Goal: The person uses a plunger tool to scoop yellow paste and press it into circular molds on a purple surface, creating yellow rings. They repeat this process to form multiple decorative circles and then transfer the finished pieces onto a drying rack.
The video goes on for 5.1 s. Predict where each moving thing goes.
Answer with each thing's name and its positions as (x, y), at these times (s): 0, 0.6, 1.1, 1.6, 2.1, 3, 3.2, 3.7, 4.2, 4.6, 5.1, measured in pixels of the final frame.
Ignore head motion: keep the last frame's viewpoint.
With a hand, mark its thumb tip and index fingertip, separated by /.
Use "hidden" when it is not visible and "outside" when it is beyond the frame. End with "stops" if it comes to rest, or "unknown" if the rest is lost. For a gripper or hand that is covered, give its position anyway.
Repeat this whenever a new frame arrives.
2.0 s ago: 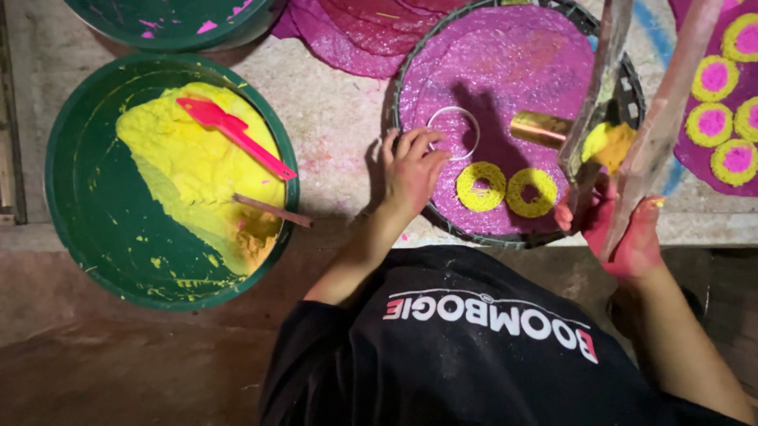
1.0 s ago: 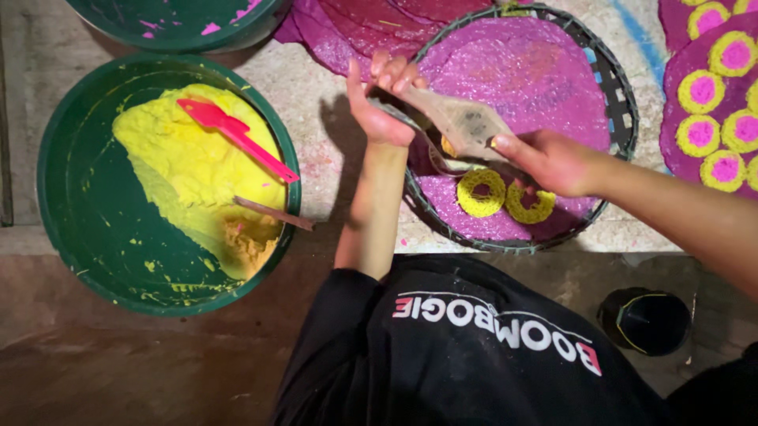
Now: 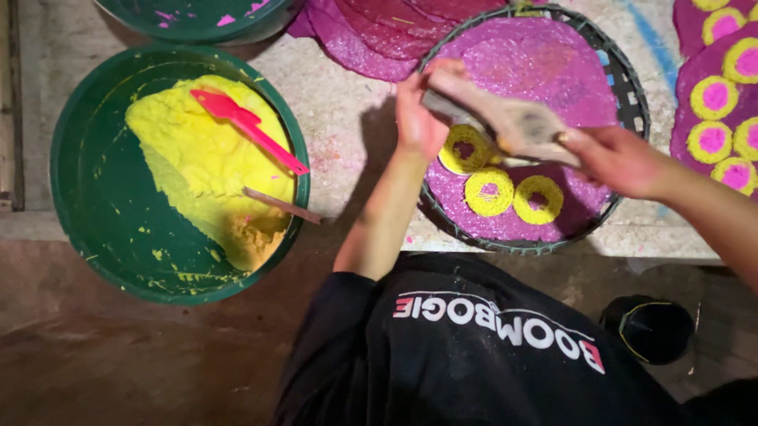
wooden dough press with brass barrel: (519, 128) (646, 168) (588, 176) (456, 371) (267, 334) outside (105, 260) (99, 264) (153, 248) (17, 263) (4, 242)
white ring mold: (463, 148) (472, 127) (448, 129) stops
wooden spatula stick: (280, 204) (280, 204) (280, 204) (280, 204) (280, 204) (238, 156) (181, 212) (144, 259) (149, 283) (154, 260) (175, 232)
left hand: (421, 73)/(445, 61) (465, 158)/(466, 80) (516, 195)/(548, 110) (442, 392)/(451, 362) (275, 365)/(275, 342) outside (111, 280)/(78, 221) (92, 279)/(99, 244) (183, 257)/(128, 224) (58, 259)/outside (57, 237)/outside
right hand: (569, 132)/(574, 161) (682, 214)/(608, 214) (598, 261)/(577, 225) (547, 397)/(535, 321) (412, 349)/(420, 295) (269, 156)/(259, 140) (193, 229)/(165, 213) (248, 253)/(151, 248) (188, 279)/(140, 272) (160, 268)/(86, 252) (201, 241)/(163, 221)

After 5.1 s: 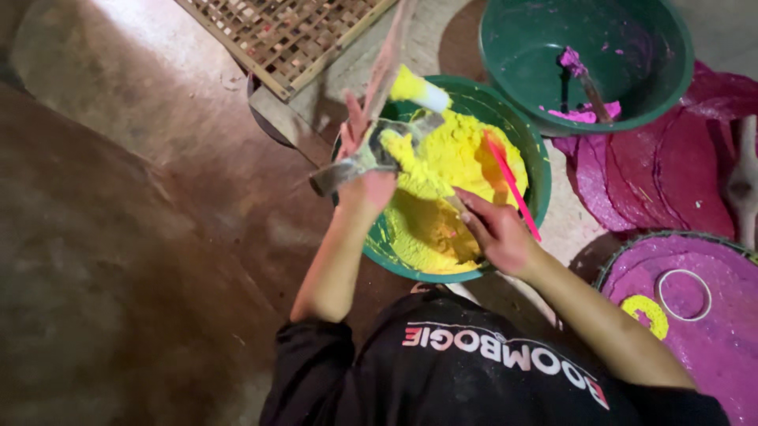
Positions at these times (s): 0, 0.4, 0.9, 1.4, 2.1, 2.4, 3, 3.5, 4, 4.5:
wooden dough press with brass barrel: (388, 133) (410, 126) (618, 298) (681, 343) outside outside (733, 360) (742, 355) (702, 303) (721, 306)
round woven tray lined with purple mat: (699, 325) (699, 325) (699, 325) (699, 325) (662, 323) (720, 325) (743, 319) stops
left hand: (401, 150)/(380, 100) (415, 176)/(416, 162) (570, 310)/(586, 284) (644, 378)/(695, 352) (582, 268)/(567, 239) (601, 310)/(594, 257) (674, 262)/(682, 234) (711, 244)/(749, 233) (661, 189)/(676, 199) (688, 195)/(698, 205)
right hand: (468, 216)/(458, 188) (493, 199)/(479, 172) (682, 343)/(693, 348) (705, 421)/(719, 347) outside outside/(754, 406) (752, 422)/(670, 394) outside/(707, 425) (741, 354)/(693, 391) (755, 354)/(726, 366)

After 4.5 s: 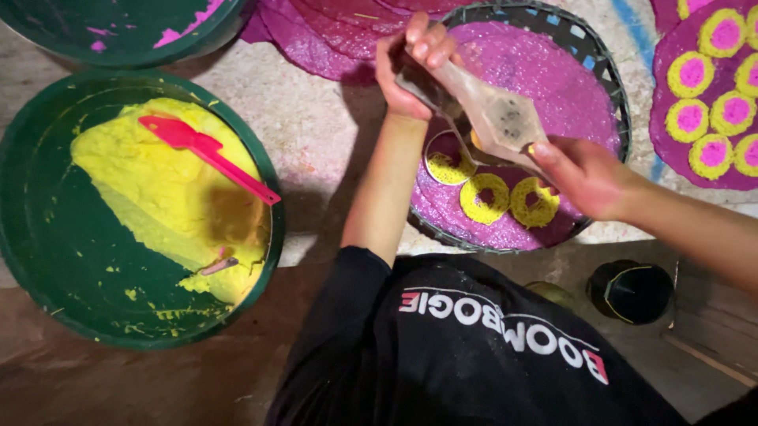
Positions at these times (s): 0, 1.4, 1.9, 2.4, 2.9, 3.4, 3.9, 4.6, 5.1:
wooden dough press with brass barrel: (495, 124) (637, 154) (646, 146) (610, 140) (599, 146) (613, 159) (489, 151) (463, 120) (448, 129)
white ring mold: (450, 157) (458, 94) (434, 110) (362, 33) (397, 84) (439, 139) (435, 153) stops
round woven tray lined with purple mat: (509, 127) (509, 127) (501, 125) (482, 128) stops
left hand: (395, 36)/(409, 42) (452, 124)/(450, 41) (390, 141)/(376, 107) (356, 42)/(342, 37) (399, 120)/(399, 108) (432, 172)/(437, 166) (362, 61)/(401, 71) (352, 60)/(368, 76) (343, 65)/(359, 82)
right hand: (541, 148)/(534, 157) (671, 221)/(612, 202) (675, 213)/(615, 191) (638, 204)/(588, 159) (630, 215)/(570, 182) (639, 226)/(584, 188) (536, 152)/(522, 190) (497, 132)/(507, 129) (486, 139)/(492, 153)

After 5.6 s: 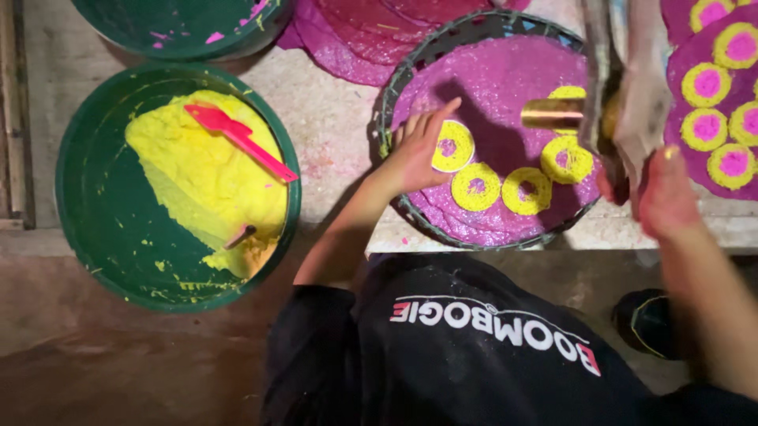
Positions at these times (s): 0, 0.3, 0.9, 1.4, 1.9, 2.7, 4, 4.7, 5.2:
wooden dough press with brass barrel: (618, 112) (673, 172) (677, 182) (425, 318) (282, 419) outside (21, 304) (101, 266) (101, 264)
white ring mold: (450, 146) (460, 133) (502, 129) (487, 151) stops
wooden spatula stick: (239, 237) (239, 237) (239, 237) (239, 237) (239, 237) (210, 246) (248, 205) (172, 229) (161, 236)
left hand: (447, 179)/(448, 106) (458, 163)/(458, 86) (499, 153)/(521, 67) (415, 318)/(426, 292) (238, 384)/(248, 355) (21, 313)/outside (58, 288)/outside (149, 261)/(89, 243) (132, 272)/(68, 248)
right hand: (673, 154)/(608, 166) (719, 228)/(633, 202) (678, 247)/(635, 227) (482, 322)/(492, 248) (373, 417)/(380, 367) (214, 264)/(200, 255) (229, 238)/(215, 226) (191, 250)/(170, 233) (182, 269)/(144, 255)

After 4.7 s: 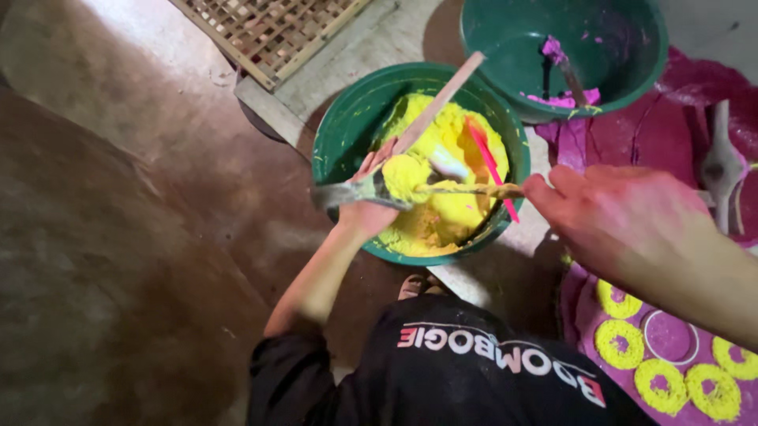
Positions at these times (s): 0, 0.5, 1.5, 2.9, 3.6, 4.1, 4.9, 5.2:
wooden dough press with brass barrel: (403, 172) (408, 171) (399, 163) (483, 137) (644, 328) outside outside outside
wooden spatula stick: (480, 189) (474, 188) (456, 187) hidden (417, 220) stops
left hand: (421, 193)/(419, 156) (413, 190)/(410, 148) (400, 176)/(388, 130) (466, 207)/(467, 216) (609, 342)/(636, 326) outside (746, 240)/outside (720, 216)/(742, 225)
right hand: (554, 215)/(540, 195) (539, 221)/(517, 194) (492, 213)/(478, 186) (559, 162)/(553, 95) (670, 373)/(714, 342) outside outside outside/(733, 424)

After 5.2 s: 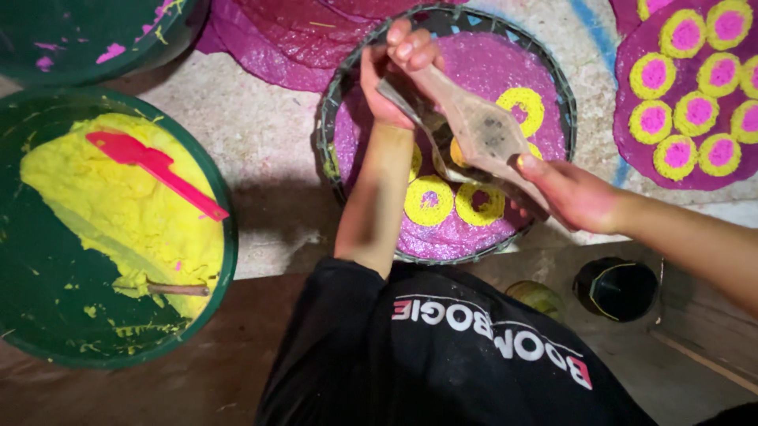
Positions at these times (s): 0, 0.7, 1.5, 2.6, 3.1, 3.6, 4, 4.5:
wooden dough press with brass barrel: (476, 136) (473, 123) (592, 181) (548, 181) (549, 163) (568, 185) (566, 189) (452, 166)
white ring mold: (457, 157) (457, 157) (443, 146) (387, 96) (387, 96) (405, 130) (417, 150) (417, 150)
round woven tray lined with purple mat: (447, 134) (447, 134) (447, 134) (422, 134) (436, 139) (441, 147) (446, 143) (444, 151)
left hand: (371, 49)/(391, 45) (379, 26)/(395, 31) (442, 179)/(447, 100) (315, 109)/(314, 81) (380, 212)/(333, 165) (405, 157)/(377, 90) (390, 123)/(339, 69) (332, 129)/(356, 99)
right hand: (525, 161)/(512, 199) (509, 155)/(498, 175) (638, 243)/(570, 194) (603, 246)/(523, 211) (590, 230)/(526, 184) (600, 253)/(551, 224) (598, 254)/(552, 224) (507, 193)/(473, 212)

